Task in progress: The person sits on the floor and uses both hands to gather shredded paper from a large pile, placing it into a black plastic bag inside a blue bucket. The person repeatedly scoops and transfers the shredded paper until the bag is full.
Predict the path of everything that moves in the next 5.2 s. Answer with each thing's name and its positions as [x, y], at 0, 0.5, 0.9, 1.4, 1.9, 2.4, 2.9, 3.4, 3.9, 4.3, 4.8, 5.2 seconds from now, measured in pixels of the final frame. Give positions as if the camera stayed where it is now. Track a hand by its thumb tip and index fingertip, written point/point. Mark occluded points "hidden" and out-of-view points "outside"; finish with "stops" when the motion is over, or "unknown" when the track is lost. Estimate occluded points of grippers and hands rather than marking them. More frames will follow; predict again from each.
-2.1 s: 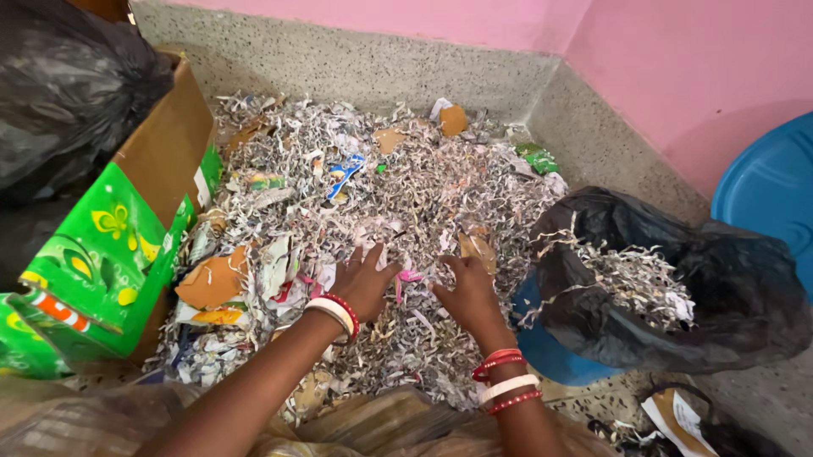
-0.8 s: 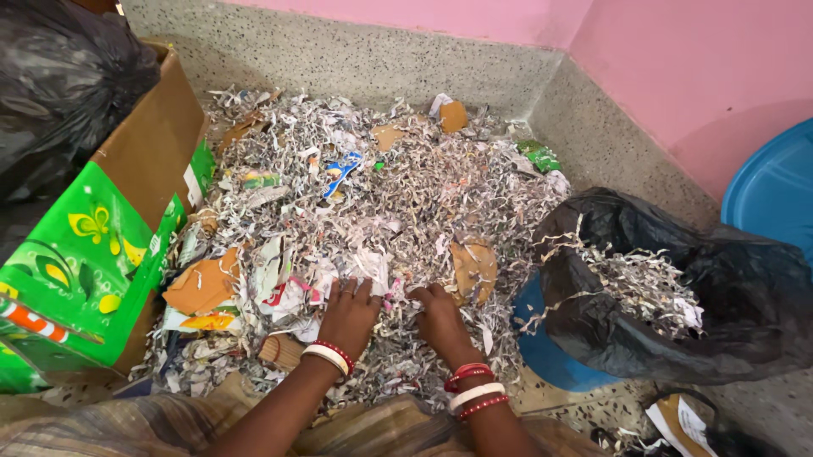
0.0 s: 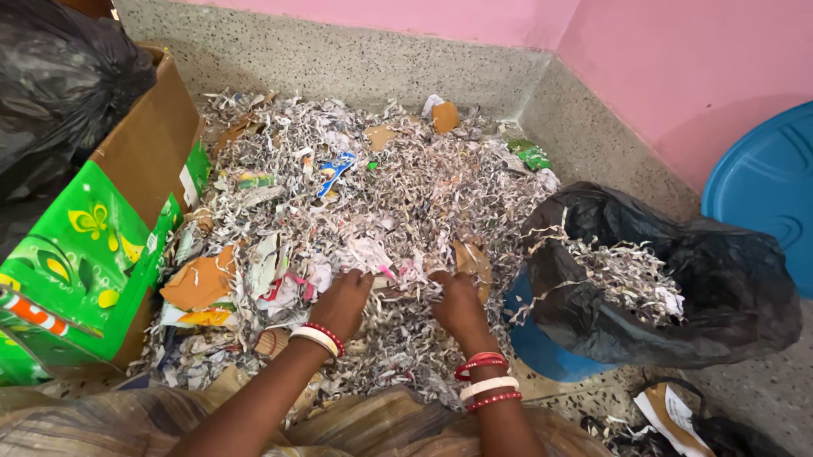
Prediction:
bunch of shredded paper with scraps: [401, 279] [397, 293] [403, 272] [411, 254] [429, 238] [520, 183] [610, 125] [779, 83] [722, 219] [641, 273] [638, 276] [683, 290]
orange-brown scrap piece: [473, 267] [473, 267] [473, 267] [471, 305] [470, 338] [468, 322] [516, 303] [554, 254] [537, 243] [529, 237] [527, 265] [526, 288]
left hand: [351, 300]/[368, 276] [360, 319]/[381, 292] [346, 303]/[365, 280] [340, 268]/[361, 249] [353, 227]/[379, 207] [422, 169]/[448, 151] [482, 124]/[513, 97] [591, 110]/[628, 89] [639, 215]/[667, 192] [591, 274]/[602, 260] [600, 258]/[599, 234] [544, 283]/[542, 235]
right hand: [435, 304]/[432, 274] [415, 317]/[408, 290] [433, 293]/[432, 276] [459, 270]/[459, 252] [485, 249]/[482, 229] [564, 193]/[570, 166] [639, 136]/[649, 109] outside [739, 232]/[758, 211] [636, 281]/[637, 267] [609, 252]/[609, 233] [554, 263]/[552, 219]

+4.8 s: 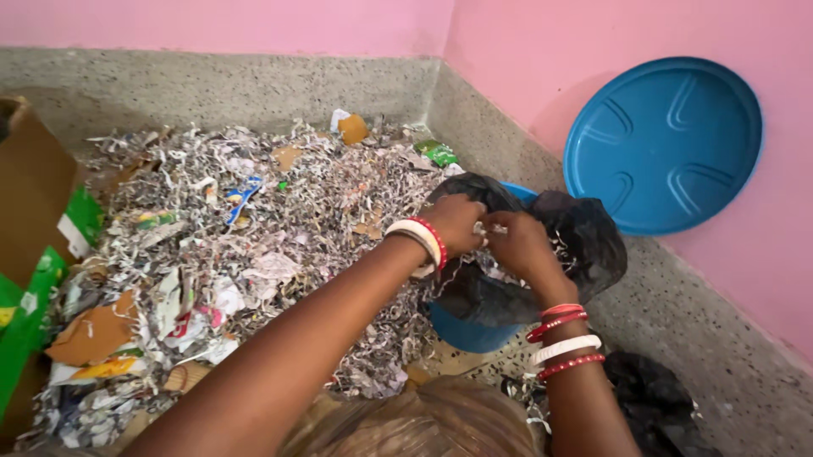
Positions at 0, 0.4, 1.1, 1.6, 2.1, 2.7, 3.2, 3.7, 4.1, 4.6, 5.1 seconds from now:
bunch of shredded paper with scraps: [498, 251] [528, 257] [528, 257] [528, 257] hidden hidden hidden hidden hidden hidden hidden
orange-brown scrap piece: [430, 260] [433, 281] [426, 269] [452, 239] [510, 222] [519, 228] [502, 243] stops
left hand: [479, 241]/[478, 220] [437, 273]/[433, 229] [417, 244]/[407, 226] [435, 195]/[433, 177] [467, 208]/[451, 196] [352, 266]/[354, 245] [291, 305]/[300, 270] [297, 318]/[314, 281] [299, 340]/[314, 305] [295, 333]/[302, 329] [290, 328]/[300, 302]
right hand: [484, 235]/[484, 218] [442, 253]/[434, 214] [451, 221]/[452, 206] [466, 202]/[462, 198] [535, 218]/[548, 200] [440, 234]/[450, 214] [351, 274]/[346, 253] [345, 313]/[342, 283] [334, 346]/[340, 295] [334, 345]/[333, 314] [340, 328]/[335, 303]

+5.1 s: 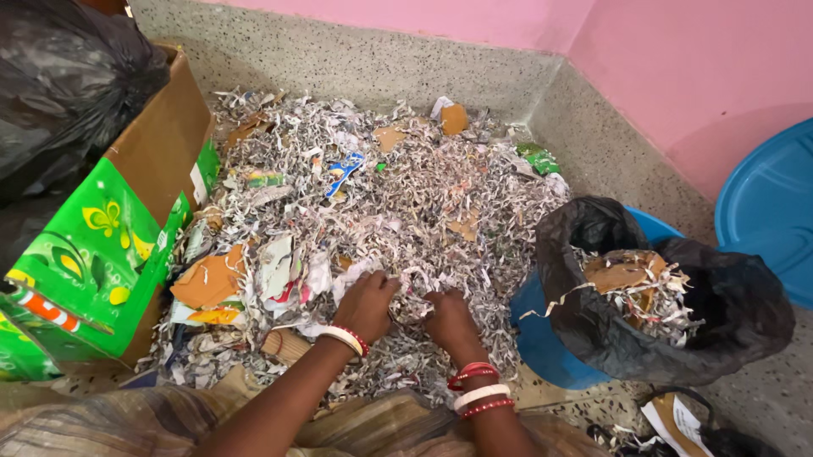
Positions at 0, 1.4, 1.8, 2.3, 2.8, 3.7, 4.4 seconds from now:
bunch of shredded paper: [412, 294] [405, 304] [422, 285] [437, 263] [508, 212] [695, 258] [646, 280]
left hand: [382, 312]/[395, 287] [367, 316]/[371, 311] [370, 300]/[382, 293] [356, 261]/[373, 248] [434, 207]/[456, 197] [668, 229]/[699, 217] [552, 265]/[566, 229]
right hand: [427, 322]/[425, 295] [434, 330]/[430, 310] [462, 302]/[461, 285] [499, 277]/[497, 257] [574, 214]/[574, 184] [767, 255]/[781, 230] [633, 260]/[636, 222]

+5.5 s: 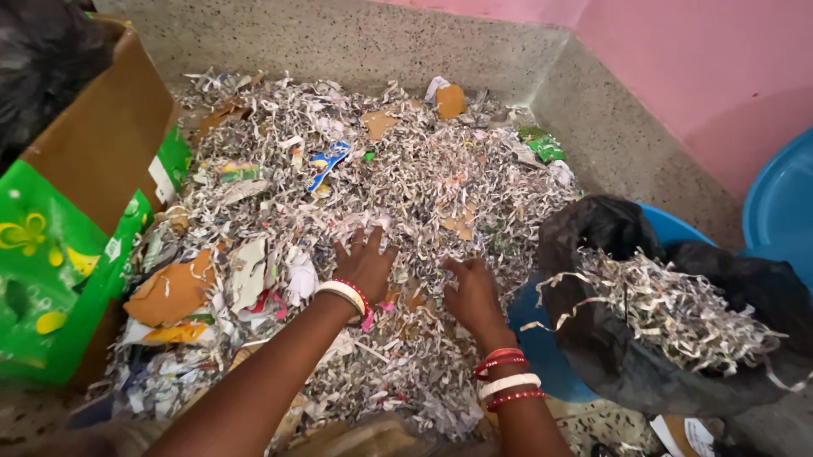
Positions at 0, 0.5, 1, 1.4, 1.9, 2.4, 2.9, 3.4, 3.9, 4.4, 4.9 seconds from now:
bunch of shredded paper: hidden [407, 284] [413, 286] [416, 299] [414, 293] [454, 263] [556, 195] outside [785, 271] [664, 301] [669, 306]
left hand: [380, 282]/[393, 249] [382, 303]/[391, 267] [369, 291]/[374, 282] [393, 322]/[386, 296] [375, 318]/[383, 307] [400, 254]/[413, 250] [481, 188]/[494, 183] [720, 173]/[744, 164] [686, 249]/[711, 221] [656, 296]/[619, 285] [607, 239]/[608, 226]
right hand: [446, 288]/[446, 266] [428, 309]/[435, 272] [451, 311]/[440, 295] [427, 345]/[435, 309] [443, 342]/[436, 307] [482, 271]/[502, 251] [583, 210]/[621, 183] outside outside [680, 327]/[668, 295] [739, 287]/[733, 261]

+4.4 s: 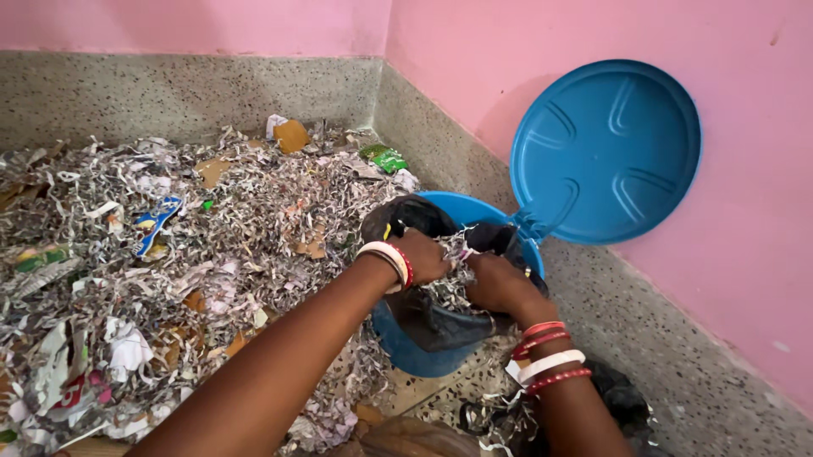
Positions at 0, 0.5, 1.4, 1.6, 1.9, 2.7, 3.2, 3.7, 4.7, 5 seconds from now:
black plastic bag: [445, 277] [451, 272] [469, 247] [463, 256] [457, 257] [472, 254] stops
left hand: [452, 265]/[433, 263] [408, 229]/[410, 218] [398, 203]/[388, 173] [403, 229]/[383, 181] [412, 231]/[397, 190] [280, 268]/[262, 231] [200, 326]/[193, 280] [194, 371]/[181, 310] [189, 355]/[199, 333] [186, 356]/[197, 334]
right hand: [470, 284]/[461, 261] [505, 240]/[500, 221] [572, 187]/[576, 181] [525, 217]/[544, 193] [516, 229]/[530, 205] [333, 230]/[338, 211] [266, 291]/[265, 272] [247, 346]/[245, 309] [268, 345]/[253, 335] [256, 338]/[237, 321]

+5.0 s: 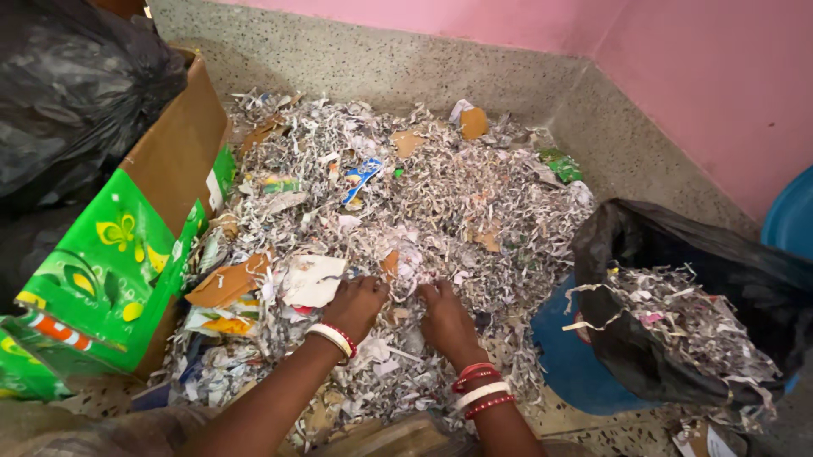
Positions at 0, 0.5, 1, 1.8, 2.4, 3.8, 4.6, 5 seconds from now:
bunch of shredded paper: [401, 287] [399, 284] [407, 282] [476, 251] [522, 245] outside [721, 307] [669, 307]
white card piece: [313, 281] [313, 281] [311, 272] [372, 224] hidden [384, 267] stops
left hand: [369, 305]/[381, 289] [365, 301]/[371, 282] [361, 300]/[373, 281] [419, 255]/[440, 237] [462, 225]/[484, 216] [776, 146]/outside [703, 283]/[740, 267] [669, 331]/[685, 296]
right hand: [434, 311]/[420, 290] [429, 309]/[417, 286] [433, 303]/[431, 286] [516, 248]/[523, 227] [567, 239]/[576, 214] outside [763, 300]/[770, 277] [681, 316]/[680, 297]

